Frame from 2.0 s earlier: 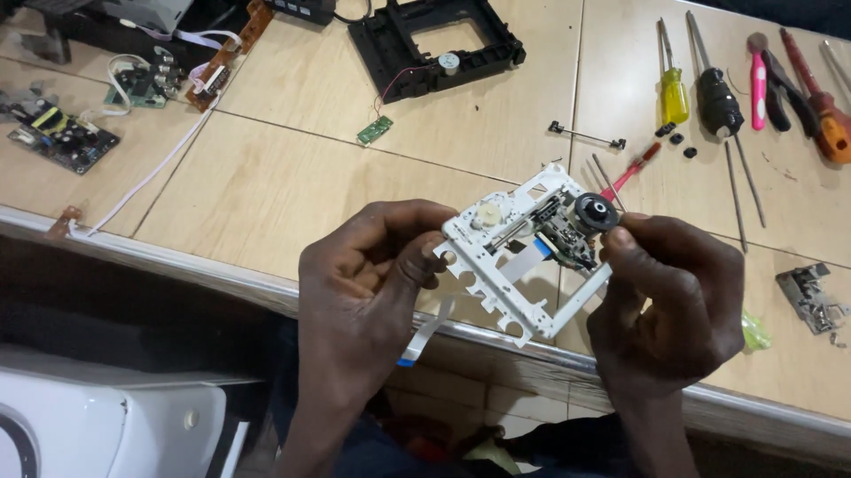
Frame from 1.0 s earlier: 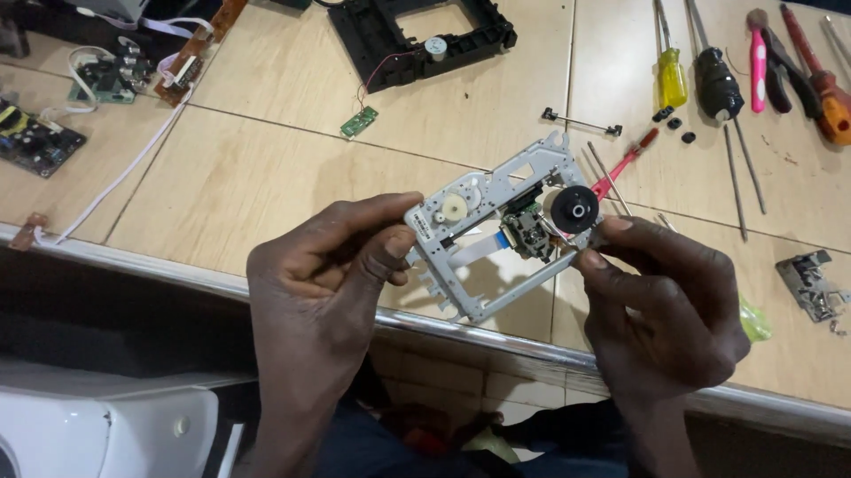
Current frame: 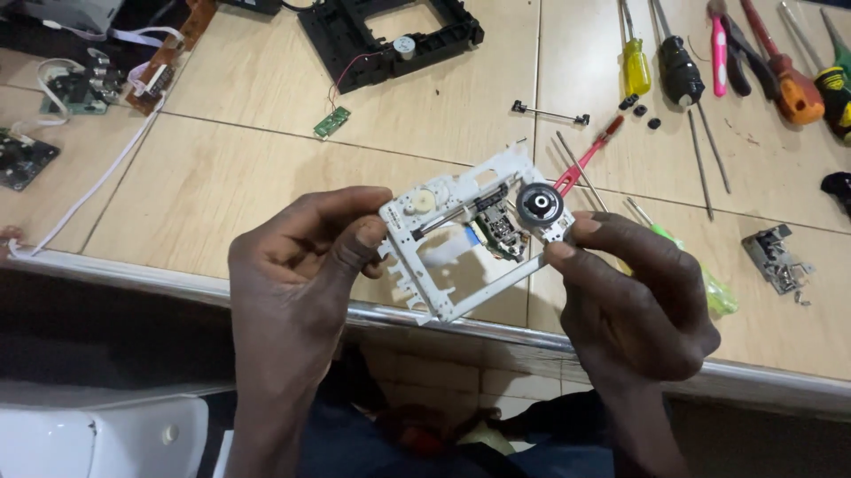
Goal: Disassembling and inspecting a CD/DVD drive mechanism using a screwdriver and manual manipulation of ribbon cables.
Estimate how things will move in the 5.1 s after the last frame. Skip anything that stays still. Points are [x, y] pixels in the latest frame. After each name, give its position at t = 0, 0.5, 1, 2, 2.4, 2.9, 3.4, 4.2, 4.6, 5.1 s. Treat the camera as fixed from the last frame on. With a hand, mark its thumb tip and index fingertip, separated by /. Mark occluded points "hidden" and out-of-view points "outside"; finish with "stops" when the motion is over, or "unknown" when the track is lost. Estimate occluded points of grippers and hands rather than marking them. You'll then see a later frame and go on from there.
metal optical drive mechanism with ribbon cable: [472, 228] [482, 179] [463, 183] [411, 153] [416, 157] [374, 139] [388, 147] [423, 155] [425, 159] [418, 166]
trapezoid utility knife blade: hidden [421, 225] [421, 225] [421, 225] [421, 225] [421, 225] [430, 330] [454, 234] [449, 229] [449, 247]
left hand: [381, 219]/[386, 196] [344, 202]/[388, 189] [422, 276]/[458, 221] [402, 201]/[418, 219] [412, 200]/[418, 222] [381, 182]/[385, 214] [400, 189]/[387, 233] [427, 197]/[433, 222] [430, 205]/[440, 211] [425, 205]/[437, 215]
right hand: [569, 245]/[560, 253] [556, 211]/[568, 185] [534, 239]/[535, 218] [483, 198]/[479, 174] [485, 196]/[481, 172] [444, 249]/[440, 221] [444, 326]/[447, 328] [461, 220]/[473, 250] [456, 223]/[468, 245] [450, 216]/[480, 242]

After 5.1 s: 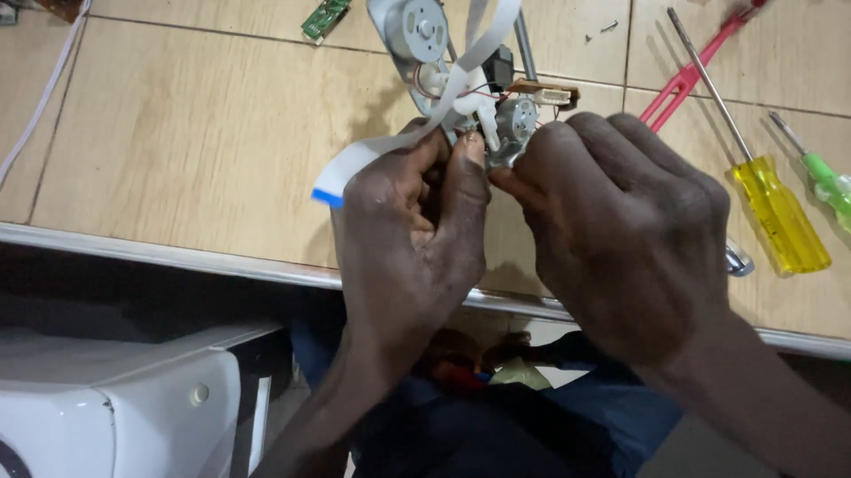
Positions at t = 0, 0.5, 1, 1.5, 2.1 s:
metal optical drive mechanism with ribbon cable: [463, 73] [458, 47] [466, 56] [458, 62] [452, 62]
clear-handled tester screwdriver: [733, 258] [733, 258] [733, 258] [627, 248] [532, 222]
trapezoid utility knife blade: [499, 191] [498, 212] [526, 208] stops
left hand: [476, 141]/[491, 154] [473, 117]/[459, 192] [473, 127]/[458, 199] [469, 127]/[478, 168] [459, 129]/[482, 139]
right hand: [508, 152]/[554, 192] [547, 227]/[539, 204] [704, 224]/[716, 187] [631, 272]/[585, 242] [553, 229]/[482, 244]

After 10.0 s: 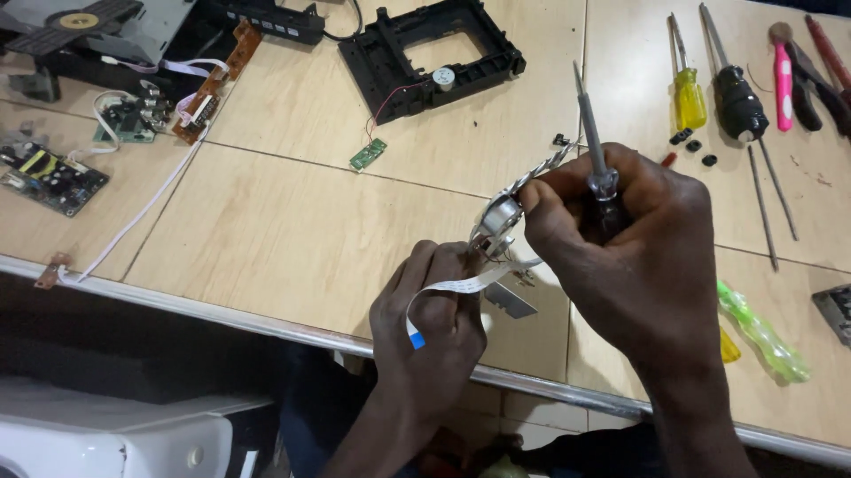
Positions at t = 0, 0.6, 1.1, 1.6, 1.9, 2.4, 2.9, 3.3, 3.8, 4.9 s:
metal optical drive mechanism with ribbon cable: [508, 215] [505, 209] [510, 214] [509, 221] [507, 212] [509, 243] [495, 215] [489, 219] [477, 235] [457, 253]
clear-handled tester screwdriver: [598, 166] [597, 162] [597, 160] [586, 149] [585, 143] [568, 177] [595, 178] [578, 204] [545, 225] [516, 220]
left hand: [452, 277]/[471, 260] [455, 289]/[477, 273] [466, 293]/[478, 284] [468, 283]/[477, 287] [461, 282]/[479, 259] [522, 197]/[522, 171] [462, 158]/[469, 148] [443, 137]/[461, 159] [445, 143]/[461, 168] [439, 153]/[453, 188]
right hand: [524, 192]/[531, 199] [527, 180]/[527, 188] [524, 183]/[519, 199] [520, 192]/[534, 204] [520, 190]/[540, 204] [510, 204]/[533, 223] [542, 209]/[550, 209] [544, 210]/[551, 188] [517, 225]/[526, 221] [487, 227]/[504, 214]

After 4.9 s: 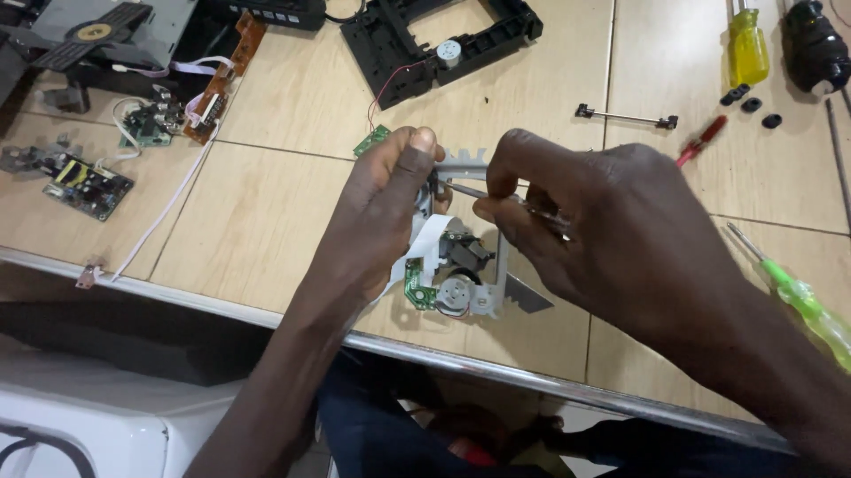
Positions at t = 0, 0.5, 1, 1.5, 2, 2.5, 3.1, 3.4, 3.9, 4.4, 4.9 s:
metal optical drive mechanism with ribbon cable: [455, 242] [452, 246] [455, 239] [467, 235] [470, 225] [464, 221] [445, 233] [445, 232] [442, 231] [439, 230] [433, 226]
clear-handled tester screwdriver: [516, 204] [506, 203] [508, 197] [526, 215] [519, 222] [513, 222] [496, 225] [495, 226] [484, 219] [480, 216] [534, 151]
left hand: [427, 134]/[450, 171] [432, 134]/[449, 173] [436, 132]/[453, 167] [445, 134]/[454, 174] [440, 140]/[432, 183] [406, 122]/[436, 160] [406, 116]/[428, 166] [408, 118]/[432, 166] [405, 115]/[434, 163] [404, 114]/[424, 163] [385, 114]/[418, 167]
right hand: [485, 213]/[503, 199] [482, 207]/[506, 213] [489, 201]/[510, 206] [493, 226]/[514, 220] [491, 235]/[515, 232] [484, 222]/[505, 221] [472, 223]/[489, 220] [473, 225]/[487, 219] [472, 221]/[486, 219] [475, 217]/[491, 215] [534, 148]/[537, 162]

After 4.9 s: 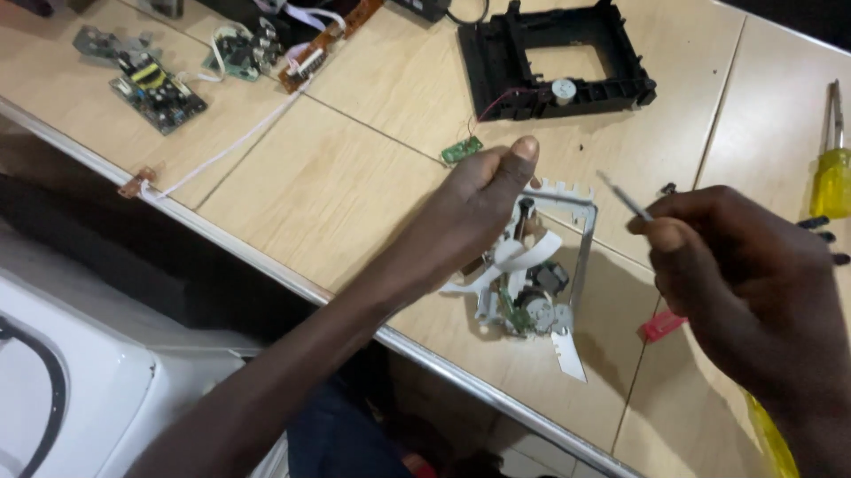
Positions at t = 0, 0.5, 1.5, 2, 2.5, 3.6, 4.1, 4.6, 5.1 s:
metal optical drive mechanism with ribbon cable: [532, 263] [547, 256] [596, 247] [594, 253] [583, 238] [561, 223] [560, 230] [560, 226] [555, 231]
clear-handled tester screwdriver: [652, 223] [647, 242] [703, 229] [683, 238] [714, 214] [634, 365] [634, 357] [626, 353] [585, 320]
left hand: [536, 142]/[527, 198] [532, 145]/[518, 152] [583, 275]/[587, 266] [586, 279]/[590, 275] [570, 289]/[563, 231] [553, 274]/[548, 262] [556, 272]/[544, 272] stops
right hand: [659, 221]/[645, 232] [593, 262]/[621, 260] [643, 237]/[675, 250] [649, 245]/[657, 262] [641, 238]/[680, 235] [608, 349]/[601, 334] [608, 351]/[610, 334] [607, 340]/[585, 345] [584, 340]/[577, 356]

